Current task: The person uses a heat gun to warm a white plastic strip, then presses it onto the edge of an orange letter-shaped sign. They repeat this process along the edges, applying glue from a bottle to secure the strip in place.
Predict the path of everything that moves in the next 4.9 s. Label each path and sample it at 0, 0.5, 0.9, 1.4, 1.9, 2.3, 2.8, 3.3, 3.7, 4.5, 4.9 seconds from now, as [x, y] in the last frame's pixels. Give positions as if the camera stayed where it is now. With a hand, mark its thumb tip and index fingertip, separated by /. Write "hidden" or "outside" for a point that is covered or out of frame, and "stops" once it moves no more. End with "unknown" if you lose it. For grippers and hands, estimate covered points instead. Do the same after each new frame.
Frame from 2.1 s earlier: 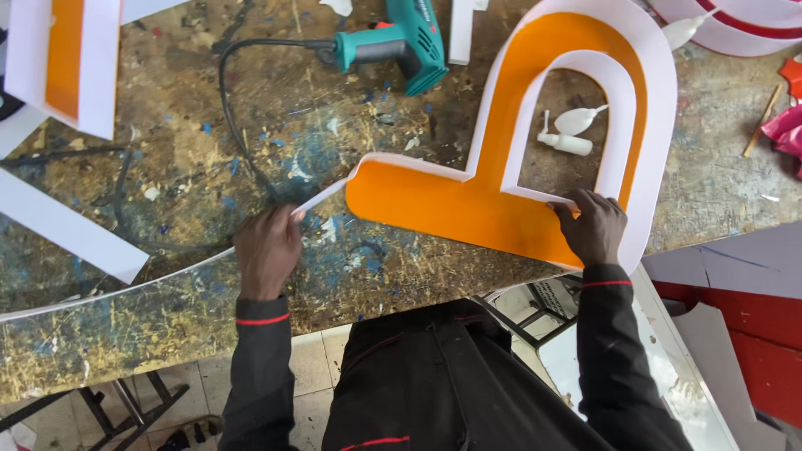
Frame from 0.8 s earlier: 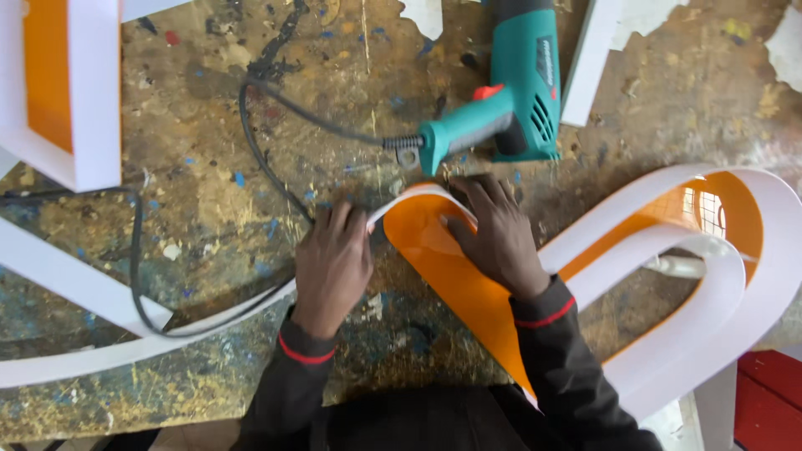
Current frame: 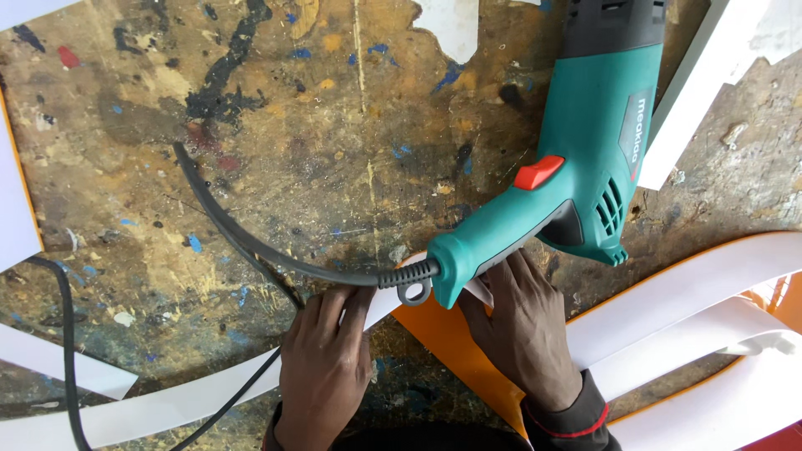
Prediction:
orange letter P sign: [601, 351] [598, 343] [594, 337] [592, 337] [592, 342] [594, 339] [588, 344] [585, 339] [593, 342] [604, 337] [610, 337]
left hand: [361, 324]/[371, 281] [356, 328]/[371, 283] [356, 328]/[374, 278] [368, 320]/[379, 275] [361, 320]/[377, 274] [362, 324]/[379, 279] [360, 314]/[380, 273] [373, 323]/[383, 273] [373, 318]/[384, 269] [384, 319]/[396, 271] [375, 322]/[394, 275]
right hand: [466, 286]/[469, 267] [468, 290]/[471, 266] [463, 296]/[480, 272] [473, 282]/[455, 265] [473, 283]/[453, 254] [468, 312]/[496, 290] [439, 323]/[447, 299] [443, 374]/[449, 362] [466, 275]/[427, 259] [435, 263]/[427, 259] [466, 263]/[434, 257]

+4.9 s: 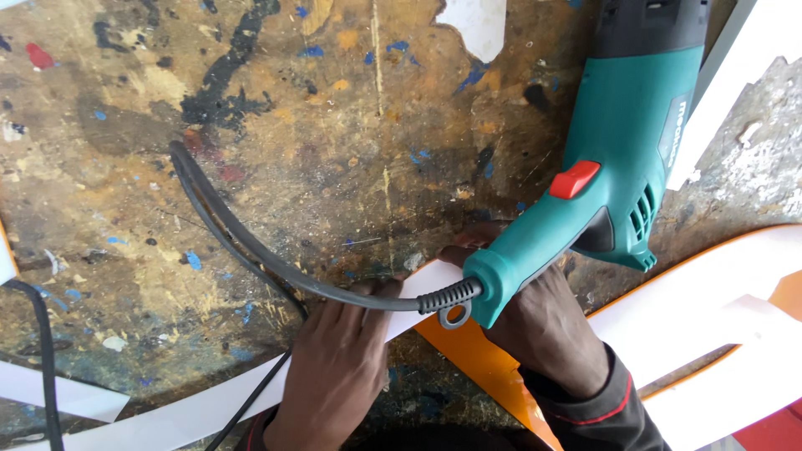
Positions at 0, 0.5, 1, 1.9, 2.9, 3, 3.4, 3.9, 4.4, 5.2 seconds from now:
orange letter P sign: [627, 338] [624, 336] [626, 337] [626, 334] [635, 348] [643, 355] [616, 431] stops
long white plastic strip: [257, 390] [250, 390] [247, 391] [245, 392] [238, 400] [230, 403] [174, 427] [167, 424] [170, 418] [178, 412]
bulb-shaped white glue bottle: hidden hidden hidden hidden hidden hidden hidden outside outside [598, 349]
left hand: [379, 331]/[399, 282] [363, 335]/[383, 290] [357, 339]/[375, 290] [354, 339]/[373, 295] [358, 337]/[370, 297] [357, 328]/[369, 292] [352, 311]/[362, 290] [355, 297]/[361, 277] [356, 297]/[360, 274] [357, 295]/[366, 272]
right hand: [475, 267]/[442, 262] [486, 275]/[454, 246] [474, 274]/[451, 235] [463, 272]/[447, 226] [469, 315]/[490, 243] [500, 305]/[509, 255] [619, 335]/[645, 341] outside outside [581, 357]/[575, 306]

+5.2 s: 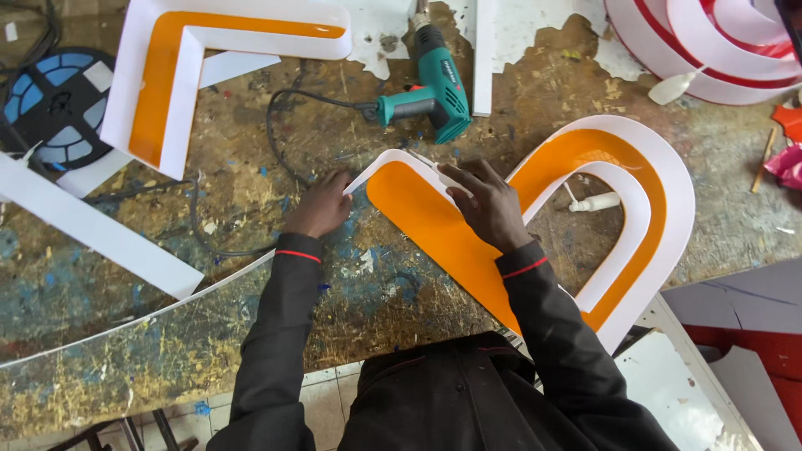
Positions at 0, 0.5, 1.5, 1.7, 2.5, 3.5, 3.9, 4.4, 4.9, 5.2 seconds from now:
bulb-shaped white glue bottle: [451, 183] [421, 168] [414, 172] [418, 177] [423, 180] [417, 187] [466, 164] [452, 154] stops
cylindrical bottle with angled nozzle: [597, 202] [597, 202] [597, 202] [597, 202] [597, 202] [597, 202] [597, 202] [597, 202] [593, 211] [572, 218]
right hand: [446, 189]/[442, 168] [414, 175]/[417, 158] [409, 177]/[414, 164] [414, 183]/[420, 172] [416, 186]/[423, 175] [407, 192]/[425, 182] [455, 172]/[470, 157] [468, 174]/[479, 146] [582, 211]/[585, 200] [555, 219]/[566, 196]

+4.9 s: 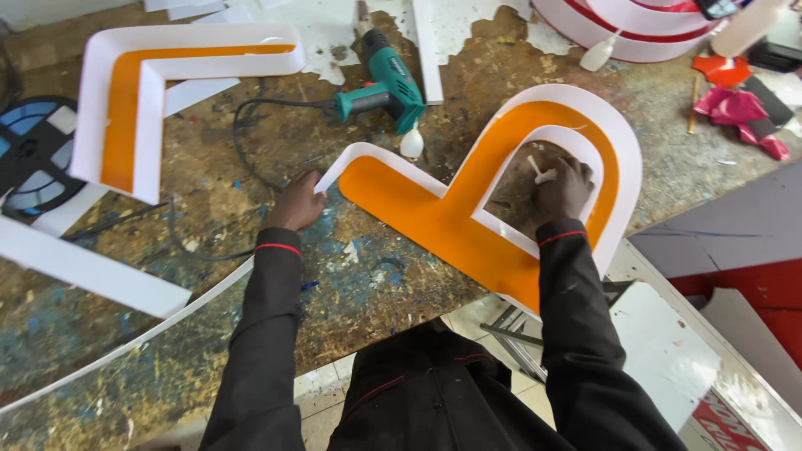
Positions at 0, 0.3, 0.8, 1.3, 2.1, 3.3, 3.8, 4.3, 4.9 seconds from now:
orange letter P sign: [454, 223] [454, 223] [454, 223] [454, 223] [454, 223] [476, 220] [476, 229] stops
long white plastic strip: [238, 273] [238, 273] [241, 273] [243, 271] [242, 269] [257, 241] [251, 233] [249, 238] [241, 258]
cylindrical bottle with angled nozzle: [551, 177] [527, 175] [398, 182] [410, 188] [458, 121] stops
left hand: [324, 194]/[322, 185] [323, 193]/[325, 183] [325, 193]/[325, 183] [323, 192]/[325, 183] [323, 195]/[326, 185] [331, 223]/[332, 195] [328, 212]/[328, 189] [321, 198]/[325, 181] [322, 193]/[326, 184]
right hand: [542, 179]/[543, 168] [512, 178]/[518, 156] [387, 171]/[392, 192] [398, 180]/[409, 200] [454, 111]/[462, 88] [365, 148]/[368, 146] [370, 150]/[371, 151] [366, 146]/[366, 135] [367, 185]/[365, 179]

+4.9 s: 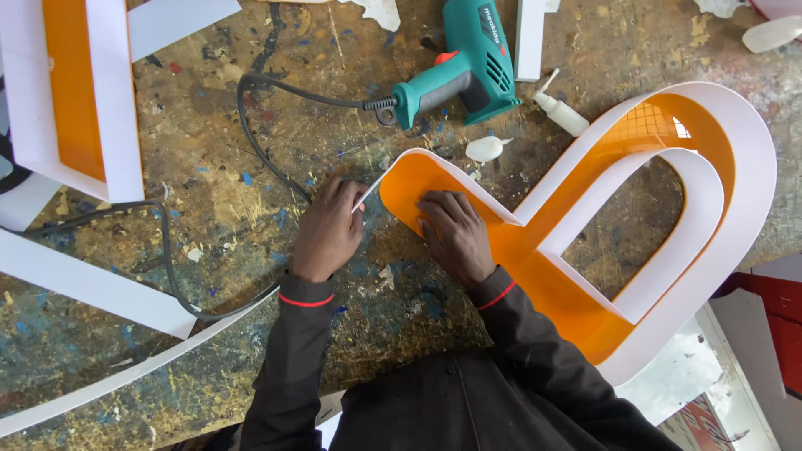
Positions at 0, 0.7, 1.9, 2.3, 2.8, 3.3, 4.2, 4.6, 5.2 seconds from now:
long white plastic strip: [261, 301] [263, 270] [262, 258] [259, 264] [267, 268] [268, 269] [260, 267] [256, 268] [264, 285]
cylindrical bottle with angled nozzle: [564, 115] [564, 115] [564, 115] [564, 115] [564, 115] [564, 115] [564, 115] [550, 115] [545, 106]
right hand: [420, 215]/[417, 205] [419, 145]/[427, 141] [470, 268]/[460, 266] [502, 193]/[507, 198] [431, 160]/[441, 163] [432, 152]/[439, 148] [491, 179]/[502, 164] [536, 130]/[552, 114] [541, 118]/[549, 103]

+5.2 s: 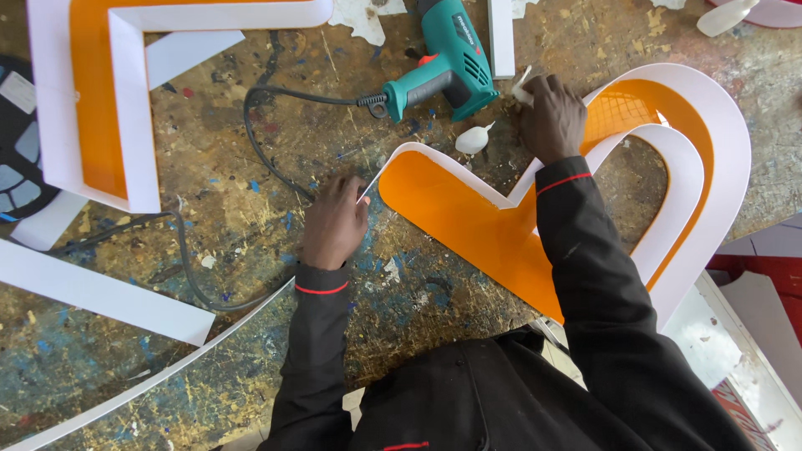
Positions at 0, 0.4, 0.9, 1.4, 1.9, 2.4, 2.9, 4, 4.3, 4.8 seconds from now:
orange letter P sign: [518, 232] [518, 232] [518, 232] [518, 232] [518, 232] [518, 232] [521, 226] [537, 231] [530, 223] [535, 217]
long white plastic strip: [276, 294] [287, 292] [285, 286] [267, 265] stops
teal heat gun: [455, 58] [455, 58] [455, 58] [455, 58] [455, 58] [460, 60] [465, 50] [465, 50] [465, 50] [445, 22]
bulb-shaped white glue bottle: [472, 140] [472, 140] [472, 140] [472, 140] [472, 140] [472, 140] [472, 140] outside outside [711, 23]
cylindrical bottle with angled nozzle: [528, 96] [578, 143] [451, 218] [519, 195] [530, 142] [536, 139] [541, 99] hidden hidden [731, 30]
left hand: [367, 199]/[362, 188] [371, 189]/[372, 176] [373, 189]/[371, 174] [331, 303]/[325, 282] [383, 334]/[386, 315] [432, 332]/[428, 303] [493, 271]/[497, 255] [537, 234]/[539, 223] [481, 249]/[479, 236] [392, 251]/[383, 243]
right hand: [524, 106]/[530, 91] [588, 137]/[572, 130] [468, 183]/[442, 209] [512, 185]/[497, 186] [527, 152]/[562, 112] [505, 69]/[488, 71] [479, 152]/[486, 111] [662, 4]/outside [664, 17]/outside [438, 100]/[421, 48]

